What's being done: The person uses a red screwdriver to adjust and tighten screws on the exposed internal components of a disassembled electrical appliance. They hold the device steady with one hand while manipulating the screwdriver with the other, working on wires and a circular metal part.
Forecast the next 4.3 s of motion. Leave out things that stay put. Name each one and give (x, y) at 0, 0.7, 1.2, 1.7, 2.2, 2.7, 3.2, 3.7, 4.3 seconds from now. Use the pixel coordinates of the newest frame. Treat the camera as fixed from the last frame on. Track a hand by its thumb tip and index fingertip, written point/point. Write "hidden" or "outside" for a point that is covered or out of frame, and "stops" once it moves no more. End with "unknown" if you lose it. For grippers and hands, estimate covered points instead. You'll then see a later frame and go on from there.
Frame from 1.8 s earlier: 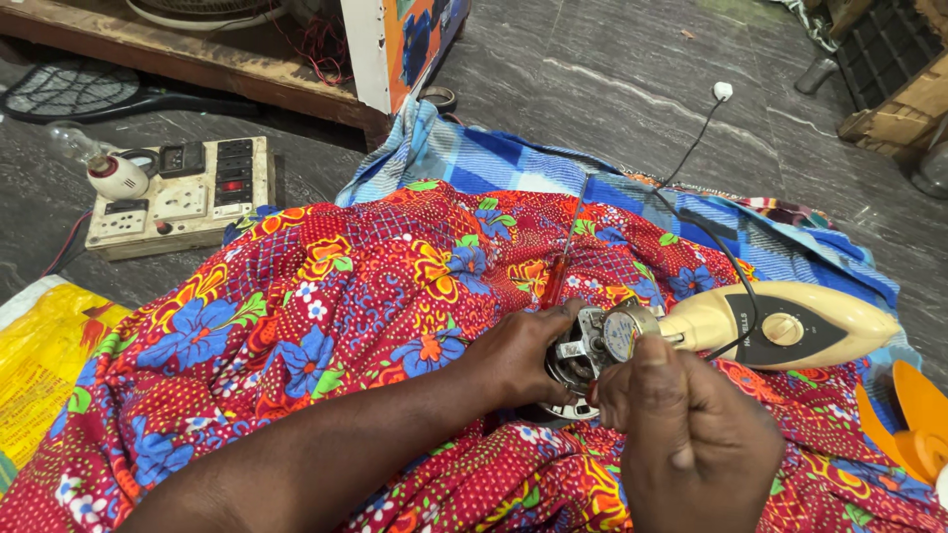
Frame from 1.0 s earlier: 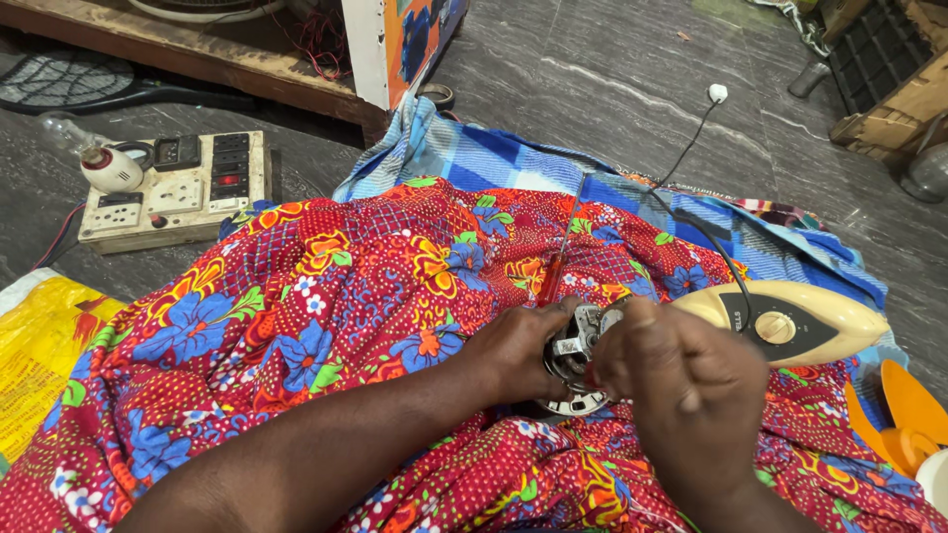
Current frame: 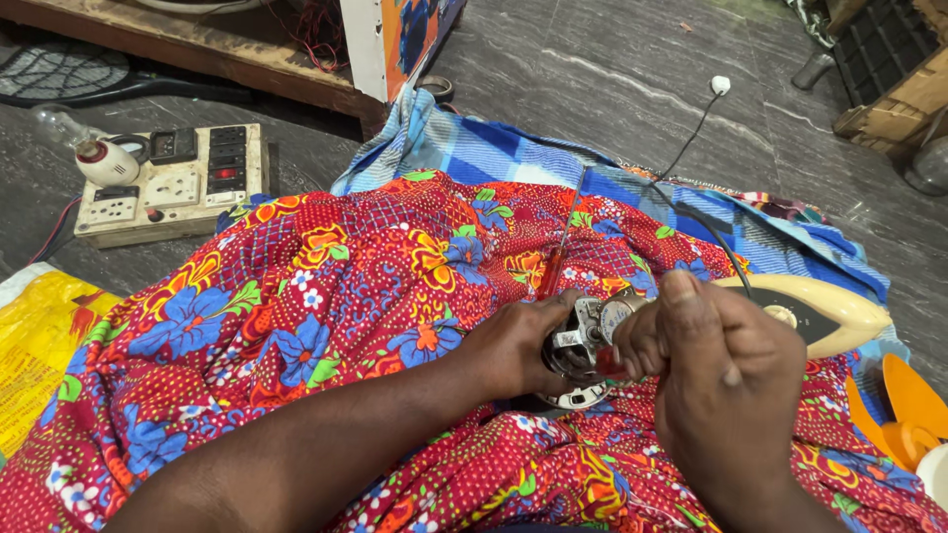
large red-handled screwdriver: (609, 361) (592, 375) (607, 356) (620, 341) (633, 353) (597, 362) (618, 354) (618, 356) (635, 338)
left hand: (564, 391)/(576, 295) (566, 392)/(579, 297) (563, 391)/(580, 296) (564, 387)/(582, 286) (561, 389)/(581, 285) (559, 381)/(572, 326) (557, 390)/(570, 365) stops
right hand: (684, 287)/(654, 353) (640, 307)/(624, 378) (625, 323)/(637, 400) (608, 363)/(642, 323) (656, 390)/(623, 359) (668, 389)/(611, 372) (650, 411)/(609, 350) (662, 394)/(611, 355) (662, 358)/(638, 338)

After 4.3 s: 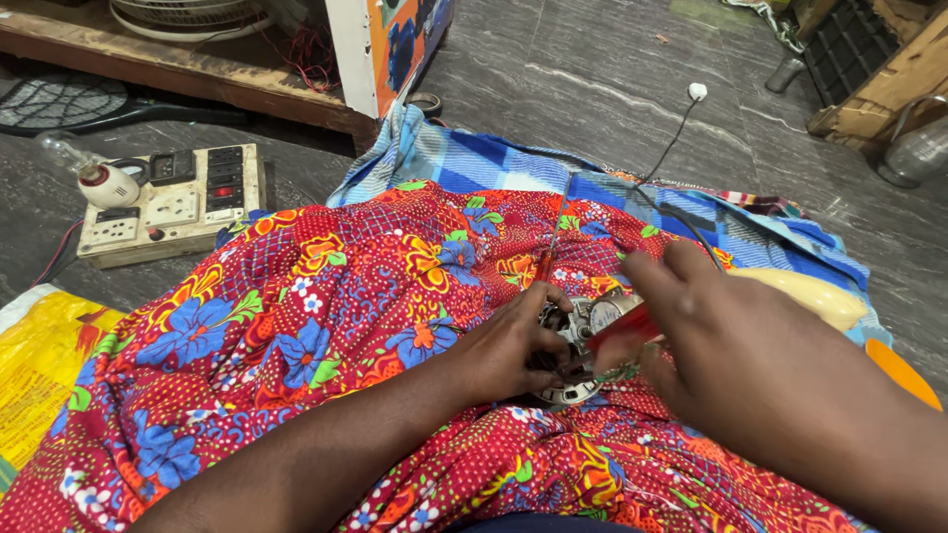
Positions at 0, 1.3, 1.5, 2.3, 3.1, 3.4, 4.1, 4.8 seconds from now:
large red-handled screwdriver: (622, 330) (600, 361) (601, 363) (618, 321) (622, 422) (643, 508) (654, 500) (671, 407)
cream fan body with exposed motor: (592, 318) (585, 325) (594, 324) (575, 324) (593, 322) (608, 327) stops
left hand: (555, 389)/(562, 365) (548, 388)/(561, 367) (547, 386)/(565, 348) (520, 370)/(526, 317) (532, 370)/(543, 302) (540, 381)/(554, 316) (565, 378)/(549, 374) (549, 382)/(551, 379)
right hand: (648, 347)/(626, 331) (644, 395)/(601, 346) (645, 390)/(621, 368) (643, 375)/(603, 359) (646, 392)/(602, 362) (607, 432)/(617, 419) (694, 513)/(679, 504) (710, 425)/(686, 395)

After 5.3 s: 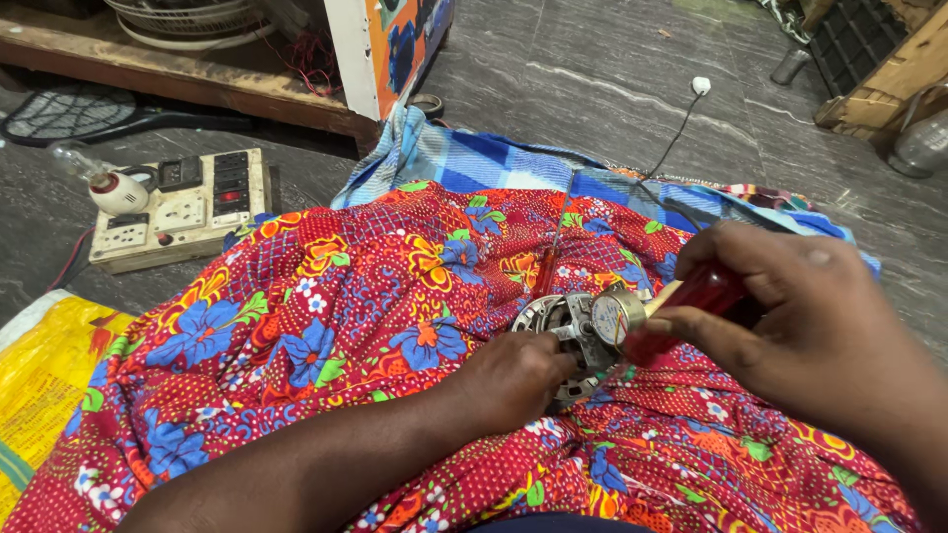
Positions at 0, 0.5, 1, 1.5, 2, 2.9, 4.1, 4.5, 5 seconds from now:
large red-handled screwdriver: (674, 314) (651, 321) (639, 326) (643, 332) (641, 336) (625, 339) (623, 346) (602, 320) (596, 311)
cream fan body with exposed motor: (607, 321) (602, 318) (599, 317) (600, 319) (601, 318) (599, 317) (603, 317) (582, 303) (572, 309)
left hand: (557, 381)/(560, 374) (562, 383)/(559, 375) (571, 381)/(564, 370) (567, 385)/(559, 373) (560, 382)/(558, 369) (561, 380)/(555, 369) (548, 388)/(536, 314) (545, 368)/(532, 289) (548, 362)/(535, 282)
right hand: (671, 314)/(688, 278) (645, 332)/(652, 288) (625, 337)/(655, 293) (633, 356)/(660, 297) (636, 348)/(676, 339) (664, 387)/(598, 362) (672, 367)/(619, 336) (655, 342)/(600, 286) (643, 321)/(590, 319)

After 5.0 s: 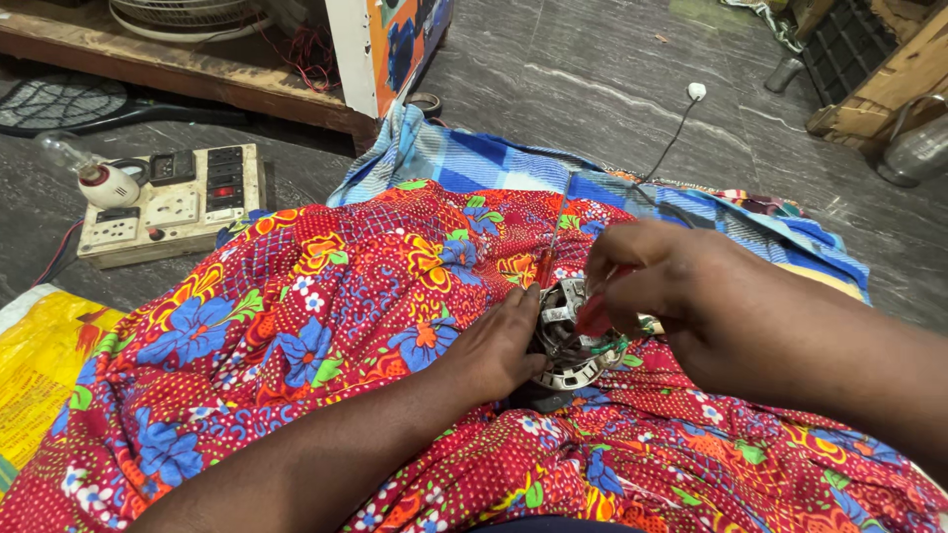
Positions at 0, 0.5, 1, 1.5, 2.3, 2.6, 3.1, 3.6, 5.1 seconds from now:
large red-handled screwdriver: (595, 314) (605, 326) (623, 348) (585, 389) (609, 415) (601, 411) hidden hidden (688, 329)
cream fan body with exposed motor: (569, 311) (590, 305) (598, 317) (593, 317) (614, 325) (613, 326) (613, 343) (613, 343) (605, 378)
left hand: (543, 364)/(532, 284) (545, 371)/(537, 285) (548, 387)/(542, 295) (544, 382)/(547, 316) (564, 388)/(559, 370) (555, 370)/(563, 355) (511, 253)/(517, 252) (484, 298)/(491, 298) (573, 437)/(574, 339)
right hand: (643, 325)/(589, 322) (665, 339)/(598, 331) (664, 377)/(613, 343) (655, 393)/(606, 372) (617, 434)/(634, 426) (616, 432)/(629, 429) (605, 452)/(608, 427) (594, 451)/(598, 429) (713, 353)/(701, 311)

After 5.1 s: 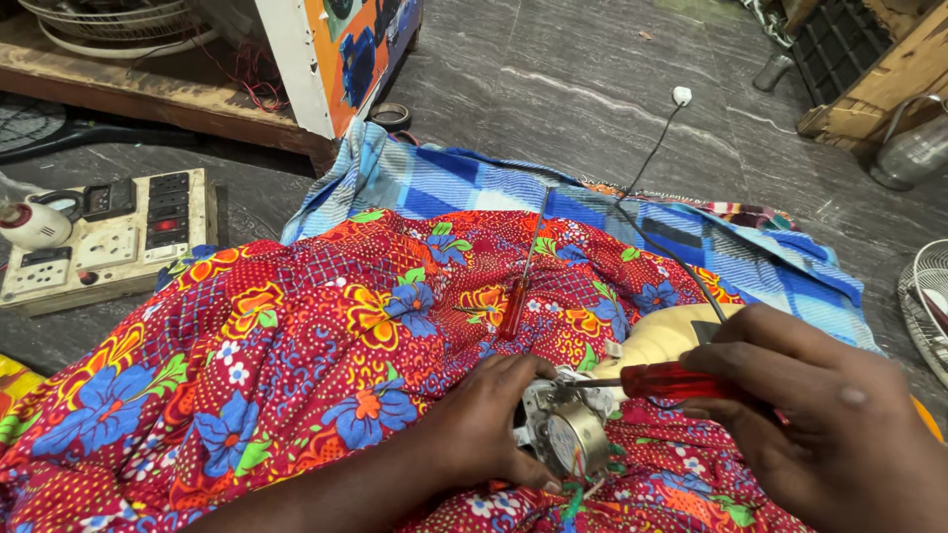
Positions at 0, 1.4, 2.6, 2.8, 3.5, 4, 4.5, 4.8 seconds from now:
large red-handled screwdriver: (667, 382) (566, 288) (508, 299) (503, 310) (521, 320) (524, 303) (527, 298) (539, 290)
cream fan body with exposed motor: (578, 432) (526, 386) (527, 388) (520, 388) (529, 393) (527, 388) stops
left hand: (547, 489)/(549, 377) (449, 415)/(520, 339) (458, 414)/(524, 343) (460, 415)/(523, 339) (466, 422)/(519, 339) (468, 418)/(528, 339) (474, 412)/(526, 319) (475, 411)/(523, 318)
right hand: (694, 410)/(680, 362) (581, 297)/(567, 257) (459, 258)/(470, 266) (439, 247)/(445, 256) (453, 231)/(502, 277) (549, 306)/(515, 318) (575, 299)/(540, 291) (568, 291)/(561, 266)

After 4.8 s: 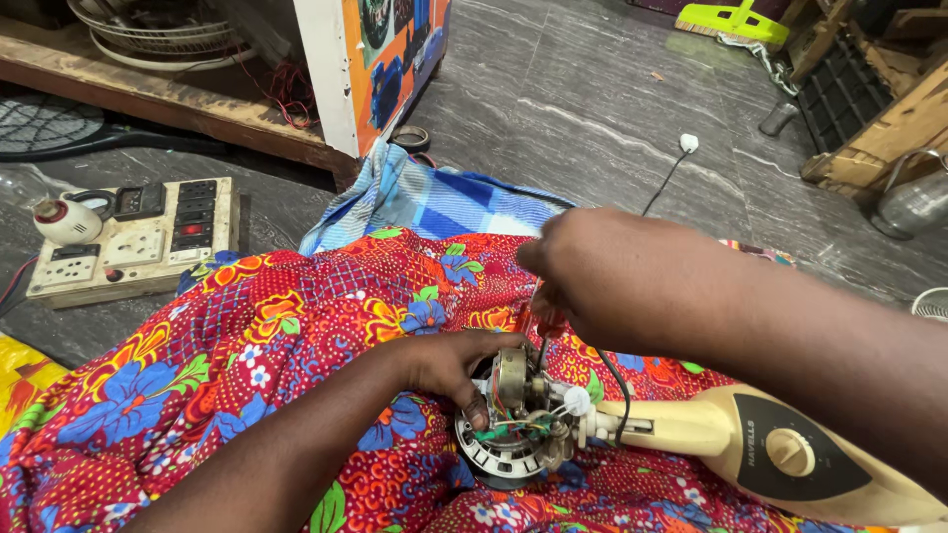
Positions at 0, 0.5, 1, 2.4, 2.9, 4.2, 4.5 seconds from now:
large red-handled screwdriver: (550, 315) (554, 301) (549, 324) (585, 300) (551, 294) (572, 311) (642, 241)
cream fan body with exposed motor: (536, 409) (537, 408) (539, 407) (538, 407) (530, 407) (530, 389) (531, 393)
left hand: (476, 430)/(528, 341) (479, 428)/(531, 344) (479, 430)/(539, 360) (486, 439)/(524, 350) (483, 443)/(517, 358) (479, 421)/(510, 335) (473, 414)/(516, 336)
right hand: (577, 318)/(571, 293) (570, 330)/(552, 328) (554, 338)/(549, 335) (597, 295)/(619, 275) (557, 324)/(516, 248) (589, 301)/(570, 285) (671, 241)/(648, 238)

